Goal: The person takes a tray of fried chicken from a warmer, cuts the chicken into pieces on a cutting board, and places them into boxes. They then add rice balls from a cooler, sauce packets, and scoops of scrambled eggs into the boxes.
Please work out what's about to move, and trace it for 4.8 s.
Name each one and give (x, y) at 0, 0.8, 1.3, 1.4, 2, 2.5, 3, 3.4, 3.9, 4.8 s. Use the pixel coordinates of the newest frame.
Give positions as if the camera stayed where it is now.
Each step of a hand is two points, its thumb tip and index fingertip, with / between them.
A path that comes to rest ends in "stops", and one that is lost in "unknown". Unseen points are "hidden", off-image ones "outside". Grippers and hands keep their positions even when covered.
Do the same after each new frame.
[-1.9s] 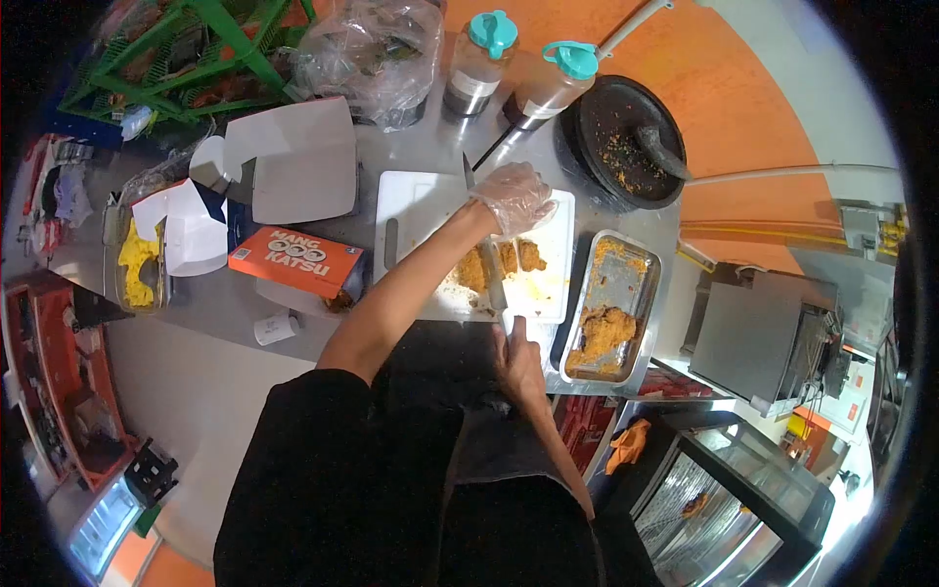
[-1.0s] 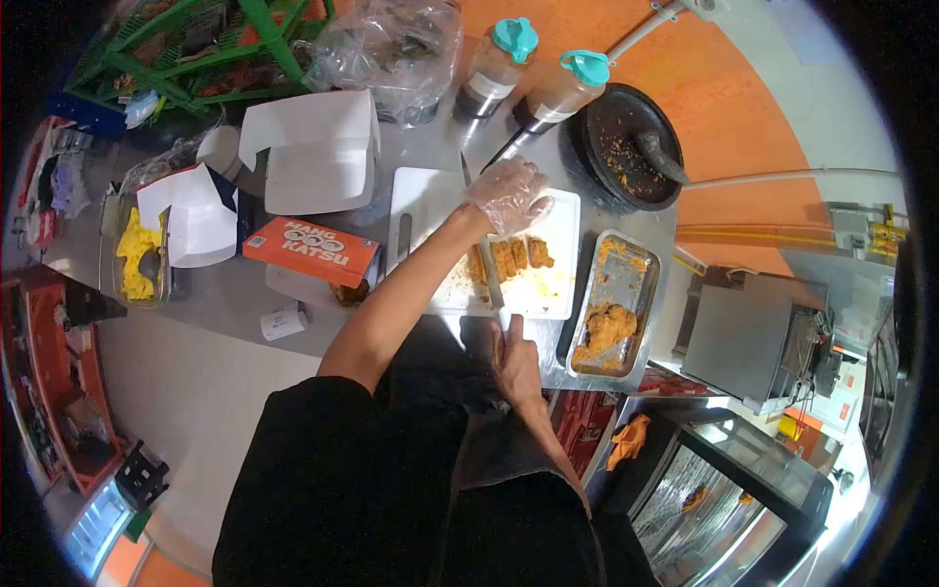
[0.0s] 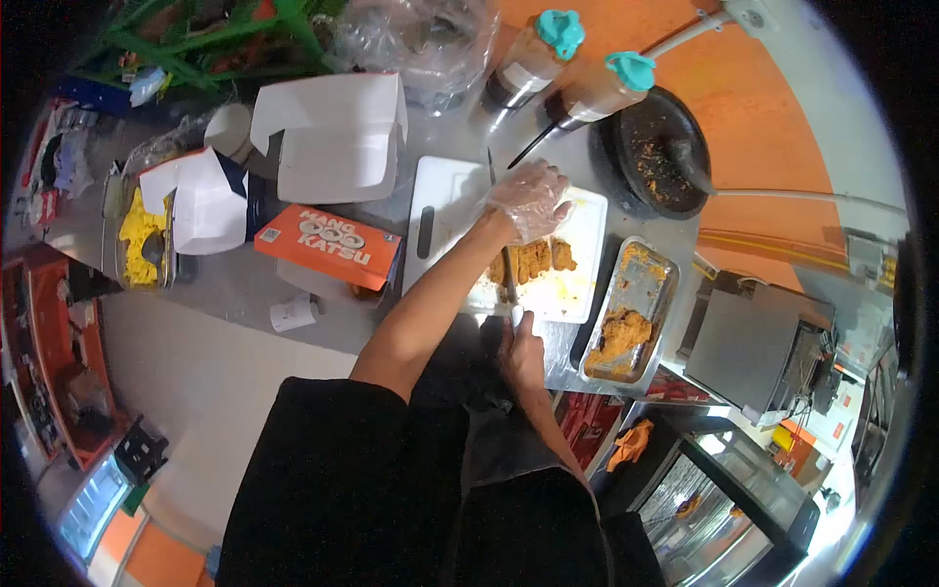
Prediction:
large knife with white handle: (508, 264) (646, 320) (670, 329) (670, 327) (679, 314) (675, 340) (679, 331) (686, 331) (678, 321) (684, 354)
bunch of fried chicken slices: (502, 267) (508, 261) (487, 261) (485, 261) (337, 145) (364, 149) (397, 156) stops
left hand: (568, 205)/(559, 187) (526, 283)/(525, 239) (501, 286)/(503, 255) (497, 288)/(499, 257) (352, 133)/(344, 127) (410, 128)/(393, 126) (570, 255)/(550, 218) (554, 254)/(548, 226) (552, 244)/(545, 215) (409, 133)/(389, 110)
right hand: (508, 319)/(522, 312) (619, 386)/(613, 375) (645, 380)/(637, 367) (647, 379)/(639, 365) (648, 379)/(646, 363) (649, 390)/(643, 378) (642, 389)/(646, 376) (653, 386)/(652, 372) (650, 377)/(652, 361) (649, 403)/(642, 394)

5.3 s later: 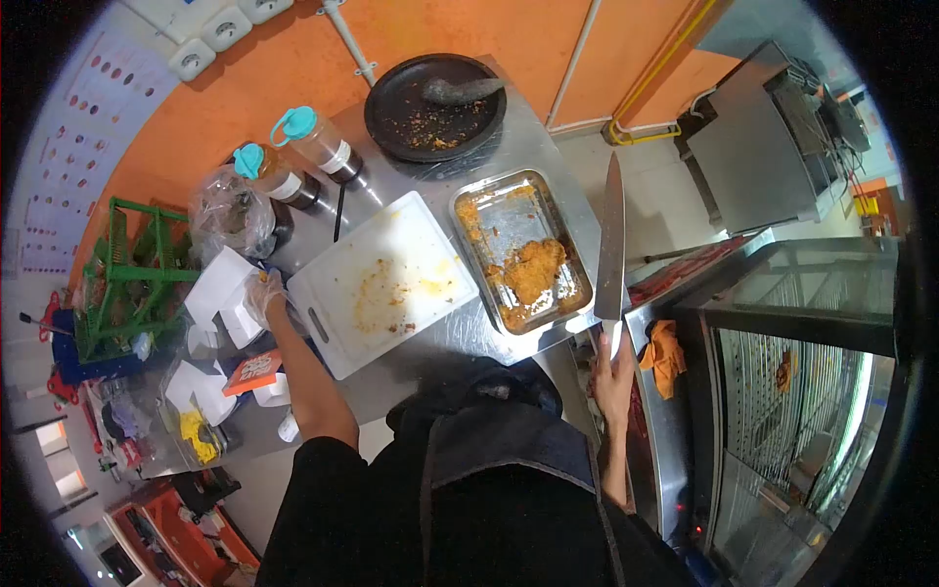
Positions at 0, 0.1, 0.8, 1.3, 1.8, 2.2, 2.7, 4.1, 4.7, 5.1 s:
large knife with white handle: (612, 261) (616, 264) (624, 233) (564, 210) (445, 220) (501, 236) (508, 221) (502, 242) (363, 299) (366, 300)
breaded fried chicken cutlet: (534, 269) (534, 269) (539, 260) (407, 271) (364, 296) stops
left hand: (274, 266)/(263, 278) (274, 270)/(260, 279) (528, 289)/(508, 250) (421, 295)/(380, 260) (254, 304)/(248, 306) (268, 299)/(268, 298) (271, 286)/(273, 291) (249, 279)/(241, 279) (349, 294)/(326, 274) (367, 229)/(361, 232)
right hand: (608, 332)/(604, 332) (612, 336)/(607, 339) (629, 313)/(628, 300) (574, 293)/(584, 280) (478, 304)/(488, 285) (506, 321)/(522, 306) (512, 311)/(532, 286) (506, 325)/(519, 306) (408, 340)/(419, 326) (400, 345)/(413, 340)

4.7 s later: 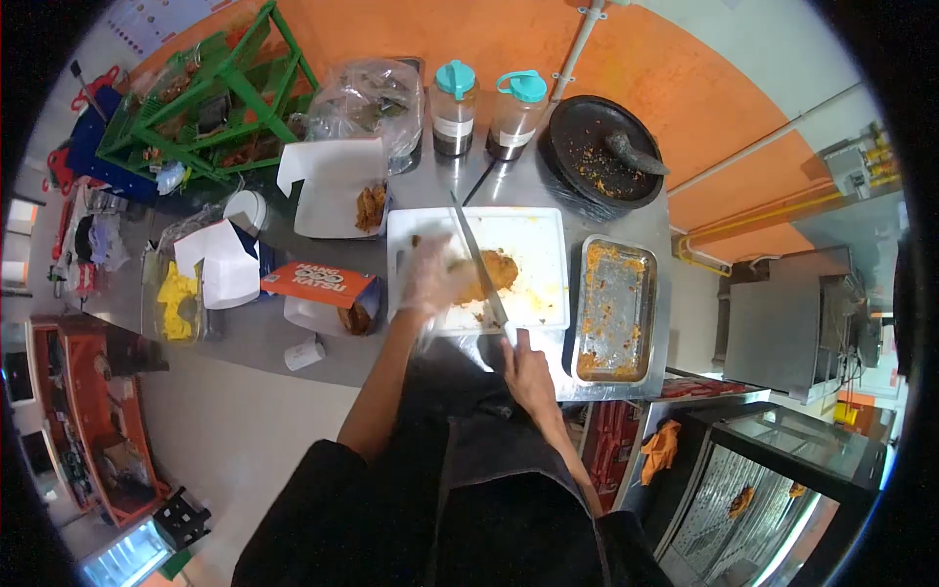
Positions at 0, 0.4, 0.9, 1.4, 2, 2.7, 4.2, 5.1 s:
large knife with white handle: (481, 276) (479, 278) (481, 281) (491, 276) (497, 272) (504, 272) (457, 280) (597, 291)
left hand: (468, 264)/(452, 231) (521, 218)/(507, 216) (521, 226)/(517, 207) (532, 219)/(518, 214) (540, 214)/(531, 204) (543, 215)/(534, 207) (499, 218)/(491, 199) (484, 301)/(468, 254)
right hand: (507, 337)/(518, 330) (490, 337)/(502, 338) (488, 330)/(500, 332) (501, 329)/(512, 330) (509, 323)/(520, 322) (513, 322)/(525, 321) (465, 335)/(480, 328) (583, 355)/(587, 345)

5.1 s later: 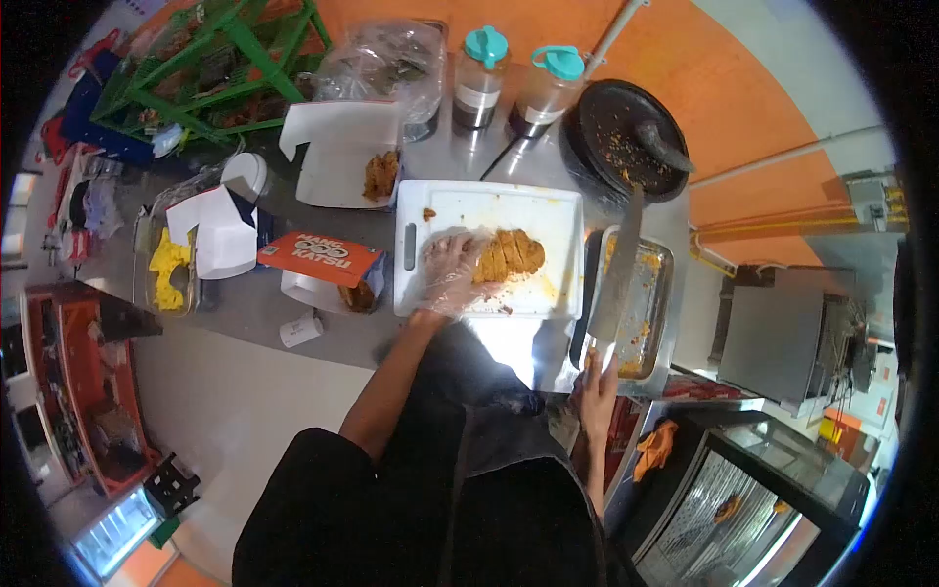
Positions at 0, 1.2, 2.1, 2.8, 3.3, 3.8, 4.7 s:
large knife with white handle: (616, 286) (566, 278) (583, 250) (612, 274) (601, 295) (624, 284) (645, 298)
handful of fried chicken slices: (461, 260) (459, 277) (212, 260) (269, 232) (273, 213) stops
open white and navy takeaway box: (219, 232) (219, 232) (219, 232) (237, 223) (239, 212) stops
left hand: (497, 285)/(484, 234) (488, 299)/(475, 272) (226, 259)/(210, 251) (257, 235)/(251, 225) (269, 212)/(265, 207) (458, 252)/(424, 207) (531, 277)/(508, 238)
right hand: (596, 352)/(599, 340) (559, 344)/(565, 336) (575, 335)/(592, 320) (602, 349)/(611, 336) (594, 350)/(601, 341) (602, 353)/(608, 347) (620, 362)/(634, 350)

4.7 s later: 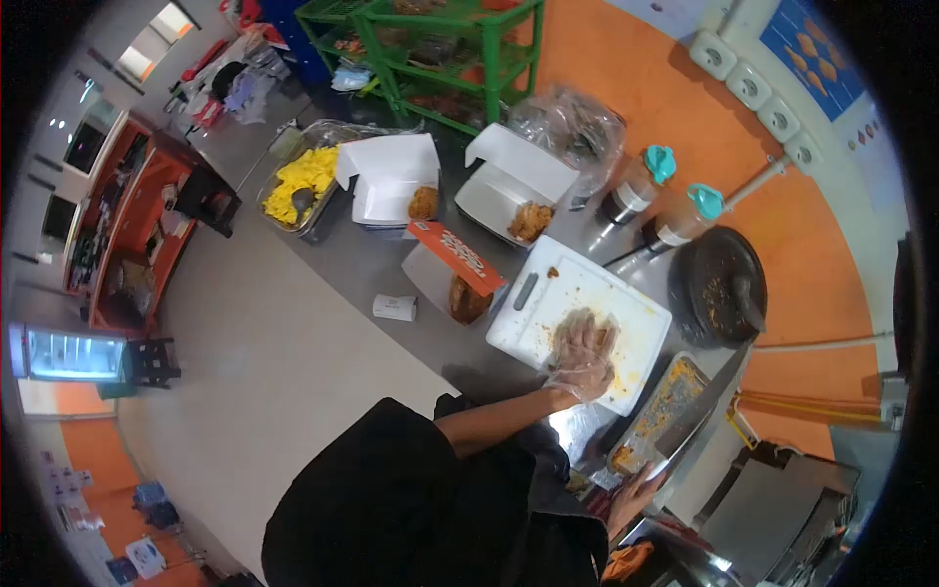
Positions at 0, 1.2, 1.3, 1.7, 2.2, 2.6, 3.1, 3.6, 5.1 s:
large knife with white handle: (690, 418) (687, 388) (687, 385) (691, 393) (690, 423) (654, 398) (632, 382) (614, 366) (613, 375)
breaded fried chicken cutlet: (585, 338) (531, 247) (433, 184) (421, 198) (418, 203) (419, 203) (415, 199) (429, 202) (429, 202)
left hand: (611, 363)/(609, 323) (543, 253)/(540, 225) (451, 180)/(449, 169) (434, 176)/(428, 179) (441, 185)/(436, 180) (428, 187)/(425, 177) (429, 197)/(436, 186) (403, 173)/(400, 169) (464, 342)/(465, 325)
right hand: (649, 462)/(661, 460) (639, 446)/(653, 443) (639, 443)/(652, 439) (639, 451)/(648, 447) (645, 462)/(647, 459) (623, 448)/(631, 443) (606, 439)/(614, 436) (587, 431)/(609, 424) (604, 530)/(594, 534)

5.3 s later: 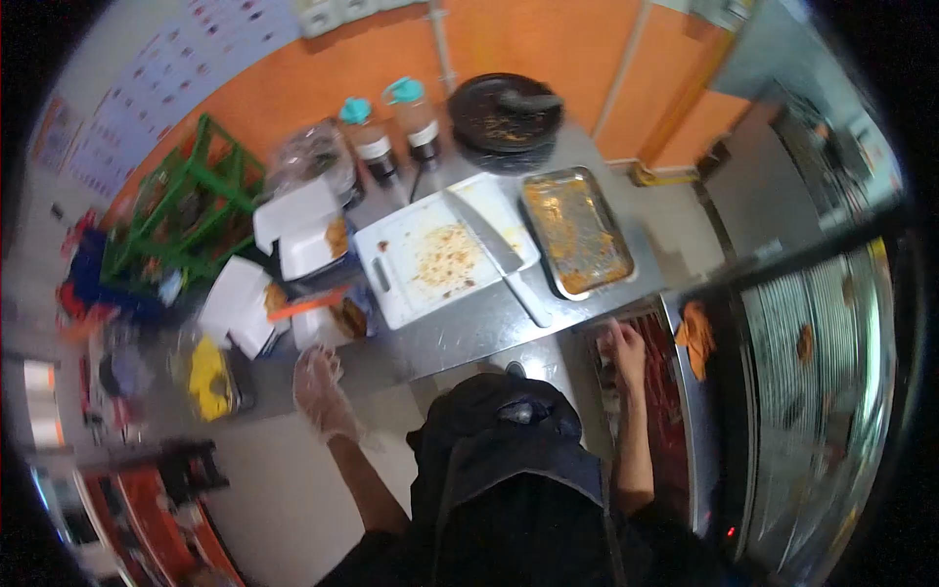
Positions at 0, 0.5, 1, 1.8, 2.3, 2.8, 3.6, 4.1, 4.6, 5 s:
metal tray: (577, 230) (585, 235) (709, 358) (872, 319) (875, 322) (875, 322) (875, 322) hidden hidden hidden
sliding glass warmer door: hidden (807, 501) (807, 501) (807, 501) (812, 466) (814, 420) (826, 497) stops
left hand: (316, 349)/(316, 340) (275, 375)/(275, 359) (315, 354)/(324, 331) (338, 361)/(357, 340) unknown
right hand: (613, 318)/(607, 329) (602, 284)/(598, 290) (708, 463)/(699, 458) (873, 365)/(864, 359) unknown

